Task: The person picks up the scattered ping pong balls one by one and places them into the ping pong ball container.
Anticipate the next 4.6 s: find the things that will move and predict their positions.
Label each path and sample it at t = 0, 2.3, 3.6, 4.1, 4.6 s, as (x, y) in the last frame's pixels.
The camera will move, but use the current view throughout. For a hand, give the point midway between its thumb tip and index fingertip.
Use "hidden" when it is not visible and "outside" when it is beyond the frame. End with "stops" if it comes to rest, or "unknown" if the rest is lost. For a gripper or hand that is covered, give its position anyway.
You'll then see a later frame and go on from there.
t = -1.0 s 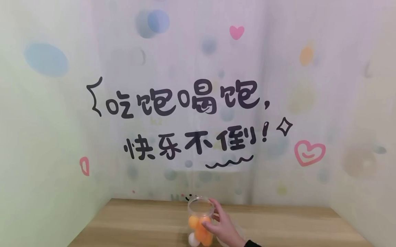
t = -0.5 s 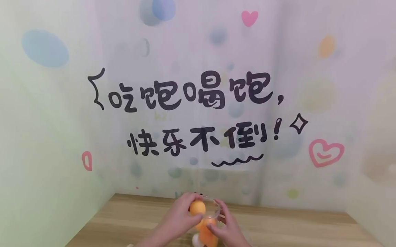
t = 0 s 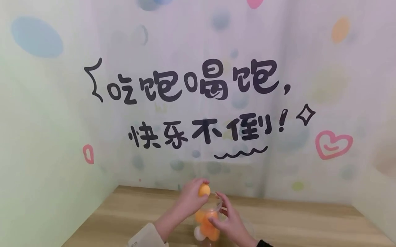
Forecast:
orange ping pong ball: (204, 191) (202, 206) (202, 206) (202, 206) hidden
orange ping pong ball: hidden outside (207, 204) (207, 204) hidden
left hand: (206, 190) outside (208, 240) unknown

